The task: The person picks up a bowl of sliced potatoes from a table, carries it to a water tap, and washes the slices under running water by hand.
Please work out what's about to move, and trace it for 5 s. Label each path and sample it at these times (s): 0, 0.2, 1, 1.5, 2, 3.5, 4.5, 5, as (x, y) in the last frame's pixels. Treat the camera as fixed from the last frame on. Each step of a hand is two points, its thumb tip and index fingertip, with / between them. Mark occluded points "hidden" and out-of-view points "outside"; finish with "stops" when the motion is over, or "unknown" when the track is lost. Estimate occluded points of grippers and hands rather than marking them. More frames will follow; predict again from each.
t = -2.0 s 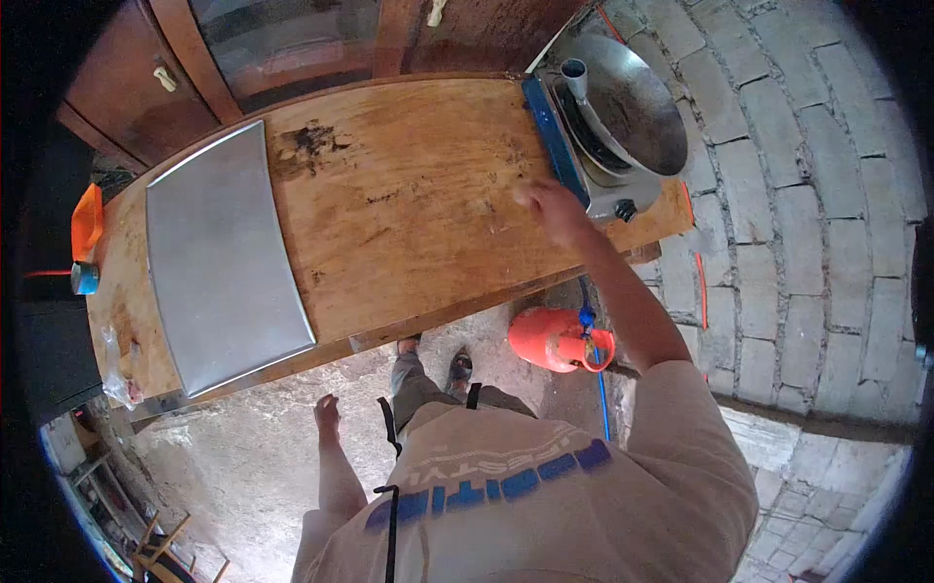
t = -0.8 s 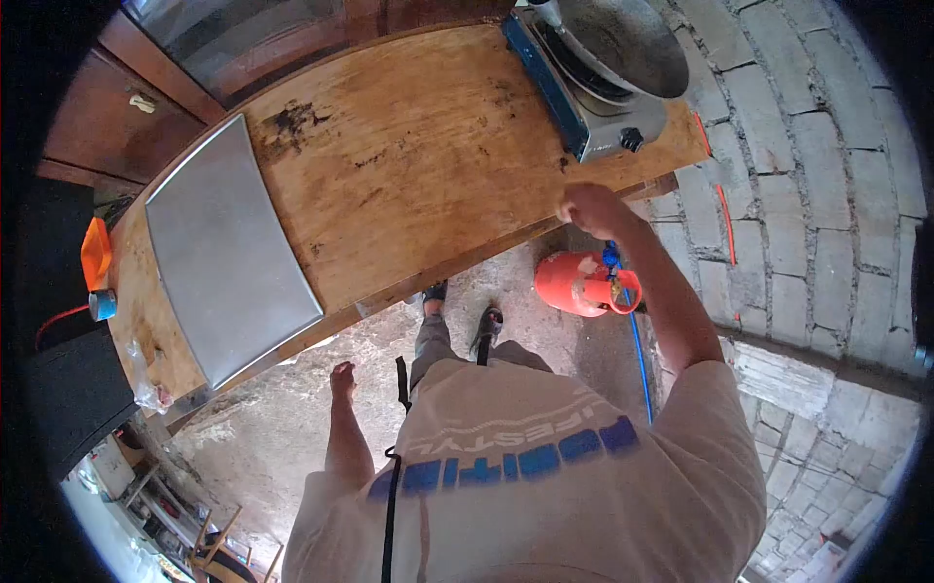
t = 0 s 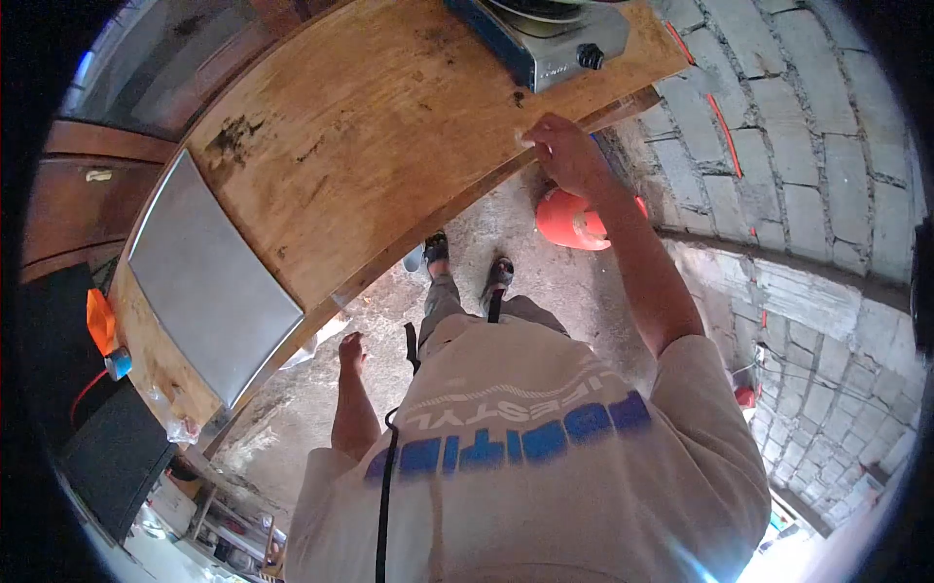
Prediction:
small white scrap: (524, 138) (559, 127) (569, 432) hidden hidden (624, 552) hidden hidden
left hand: (362, 333)/(360, 331) (360, 323)/(359, 320) (436, 306)/(431, 301) (588, 359)/(583, 353) (676, 441)/(675, 437) (656, 534)/(654, 533) (702, 522)/(700, 522) (700, 529)/(699, 527)
right hand: (542, 150)/(530, 142) (569, 140)/(562, 128) (572, 432)/(572, 435) (565, 480)/(566, 481) (533, 511)/(529, 509) (626, 551)/(623, 552) (717, 527)/(718, 526) (696, 534)/(696, 532)

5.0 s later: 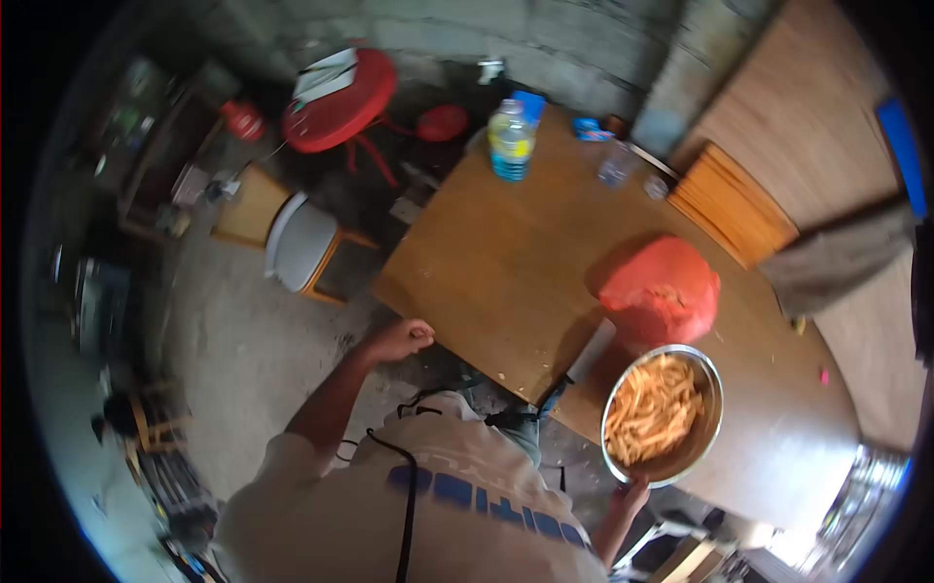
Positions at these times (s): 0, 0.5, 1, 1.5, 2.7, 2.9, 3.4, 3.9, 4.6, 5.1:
steel bowl: (663, 415) (522, 364) (361, 218) (434, 176) (429, 220) (432, 216) (450, 188) (491, 152) (487, 141) (487, 141)
pile of orange potato slices: (652, 411) (484, 351) (347, 211) (431, 165) (428, 203) (428, 197) (444, 170) (482, 139) (490, 129) (490, 129)
white square plate: (494, 146) (494, 146) (494, 146) (494, 146) (507, 139) (491, 128) (445, 123) stops
left hand: (431, 338)/(432, 333) (310, 311)/(314, 312) (275, 217)/(282, 216) (358, 161)/(362, 159) (484, 131)/(484, 130) (456, 124)/(458, 124) (419, 124)/(421, 124) (457, 57)/(464, 48) (499, 61)/(502, 63) (484, 93)/(489, 100)
right hand: (638, 473)/(641, 465) (468, 430)/(478, 425) (351, 236)/(357, 236) (427, 177)/(434, 184) (404, 221)/(412, 228) (404, 214)/(415, 222) (428, 191)/(441, 197) (466, 156)/(476, 159) (475, 138)/(478, 140) (488, 98)/(491, 102)

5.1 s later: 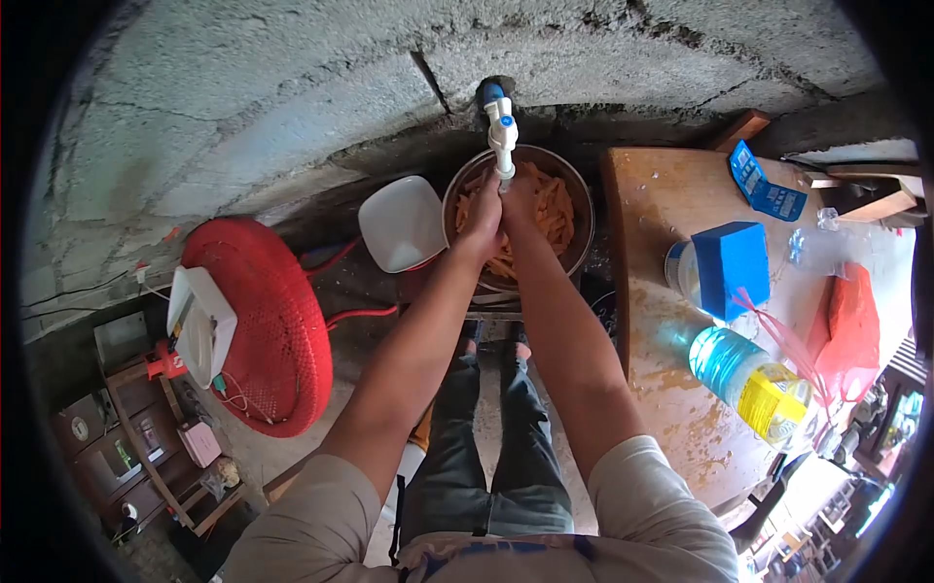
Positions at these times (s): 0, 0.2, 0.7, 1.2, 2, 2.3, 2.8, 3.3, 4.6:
pile of orange potato slices: (540, 216) (540, 216) (514, 217) (513, 216) (515, 229) (507, 214) stops
left hand: (495, 171)/(507, 173) (496, 161)/(517, 161) (505, 181)/(500, 171) (528, 201)/(521, 194) (513, 186)/(507, 179) (516, 194)/(505, 179) (508, 183)/(498, 177) (507, 189)/(497, 172) (509, 197)/(501, 196)
right hand: (498, 168)/(499, 165) (485, 182)/(495, 172) (520, 225)/(523, 209) (530, 201)/(547, 193) (533, 194)/(545, 199) (508, 207)/(523, 193) (545, 194)/(538, 205) (544, 204)/(540, 201) (522, 201)/(533, 200)

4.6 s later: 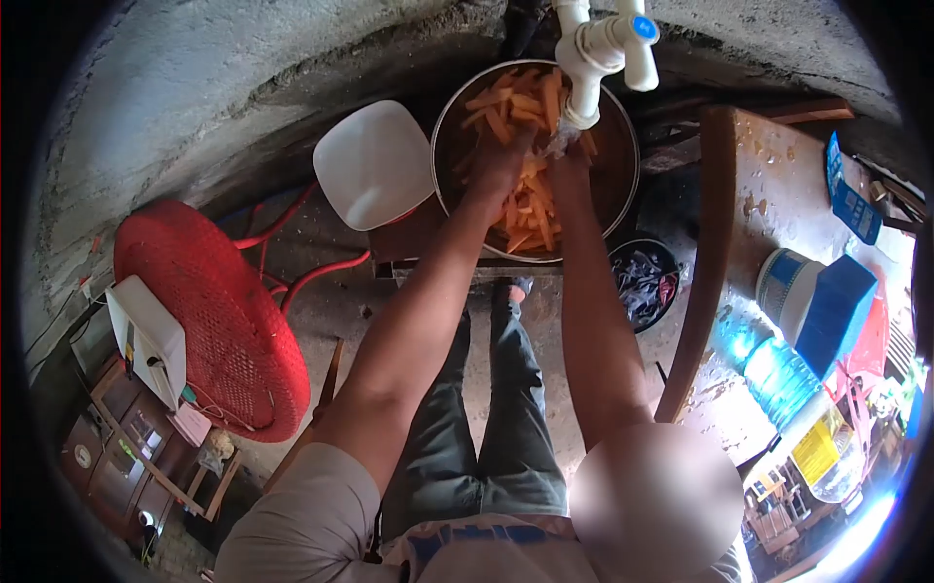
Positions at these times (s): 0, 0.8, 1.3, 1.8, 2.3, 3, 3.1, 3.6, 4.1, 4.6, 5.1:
pile of orange potato slices: (525, 160) (527, 157) (527, 154) (528, 156) (523, 153) (517, 155) (520, 149) (523, 160) (548, 165) (547, 179) (541, 181)
left hand: (530, 134)/(513, 129) (511, 136)/(492, 135) (522, 117)/(502, 119) (518, 100)/(504, 68) (518, 102)/(541, 106) (549, 126)/(563, 132) (529, 151)/(539, 153) (515, 167)/(508, 158) (567, 85)/(527, 34) (678, 75)/outside (672, 86)/outside
right hand: (545, 138)/(554, 135) (556, 138)/(555, 142) (562, 141)/(571, 131) (532, 128)/(534, 114) (528, 114)/(530, 100) (580, 164)/(581, 137) (531, 185)/(527, 175) (560, 169)/(566, 165) (525, 178)/(551, 150) (534, 167)/(548, 164) (523, 167)/(539, 154)

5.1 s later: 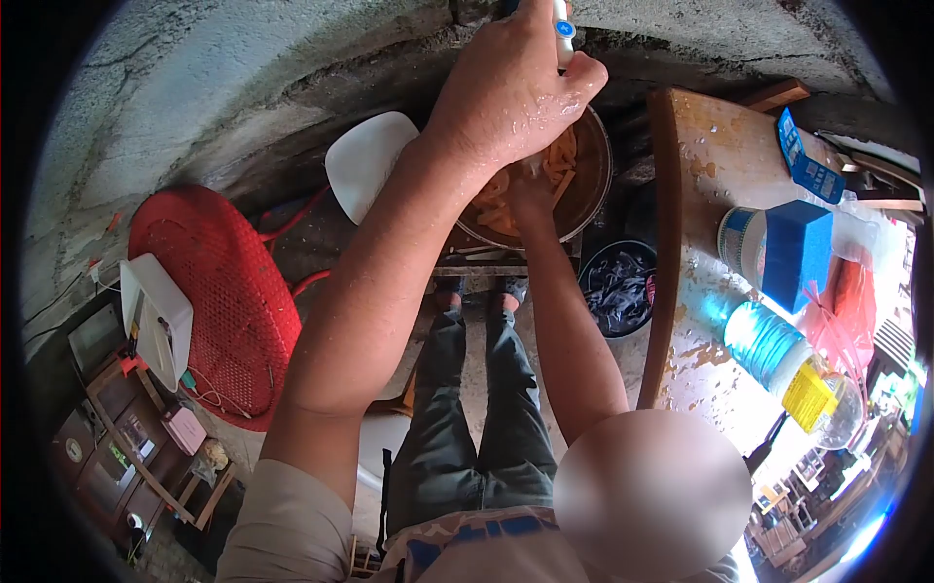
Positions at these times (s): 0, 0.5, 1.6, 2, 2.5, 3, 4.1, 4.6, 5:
pile of orange potato slices: (525, 178) (525, 177) (513, 157) stops
white tap handle with blue cap: (563, 29) (565, 29) (577, 44) stops
left hand: (590, 63)/outside (590, 59)/outside (497, 146)/(482, 126) (496, 119)/(481, 118) (500, 141)/(488, 122) (507, 144)/(507, 144) (488, 129)/(486, 125) (474, 121)/(499, 132) (491, 139)/(502, 151)
right hand: (509, 165)/(524, 156) (511, 160)/(520, 161) (522, 152)/(528, 151) (555, 120)/(552, 134) (549, 161)/(549, 162) (548, 145)/(544, 146) (566, 148)/(562, 149) (553, 138)/(544, 143) (551, 142)/(538, 150)

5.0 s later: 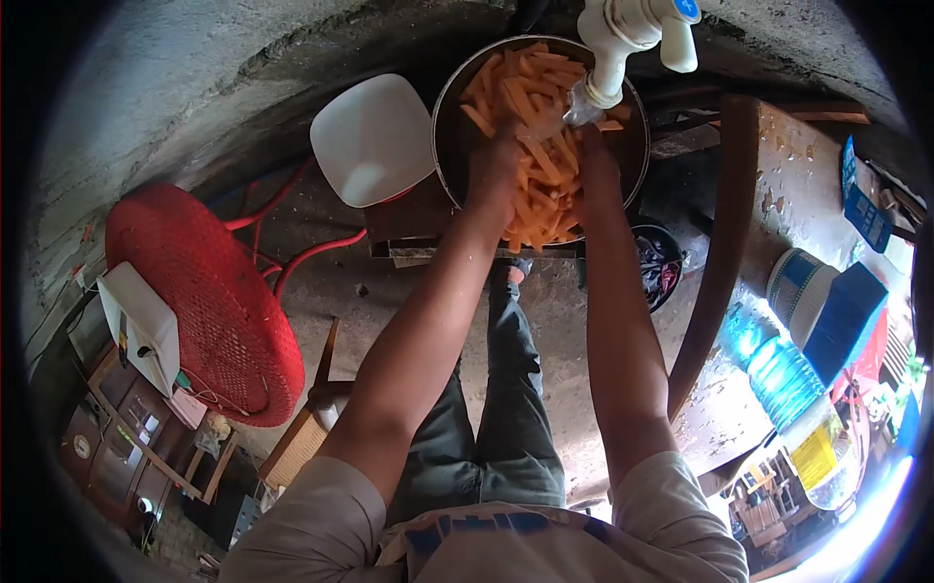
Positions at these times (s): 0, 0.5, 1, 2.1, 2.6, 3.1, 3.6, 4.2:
left hand: (510, 116)/(521, 128) (491, 74)/(495, 90) (534, 115)/(522, 83) (506, 97)/(497, 103) (544, 114)/(534, 107) (505, 105)/(510, 126) (544, 124)/(540, 106) (495, 106)/(520, 119)
right hand: (584, 125)/(565, 130) (583, 87)/(575, 101) (578, 120)/(580, 102) (568, 127)/(570, 125) (593, 118)/(571, 111) (583, 120)/(559, 124) (603, 131)/(583, 125) (584, 122)/(564, 124)

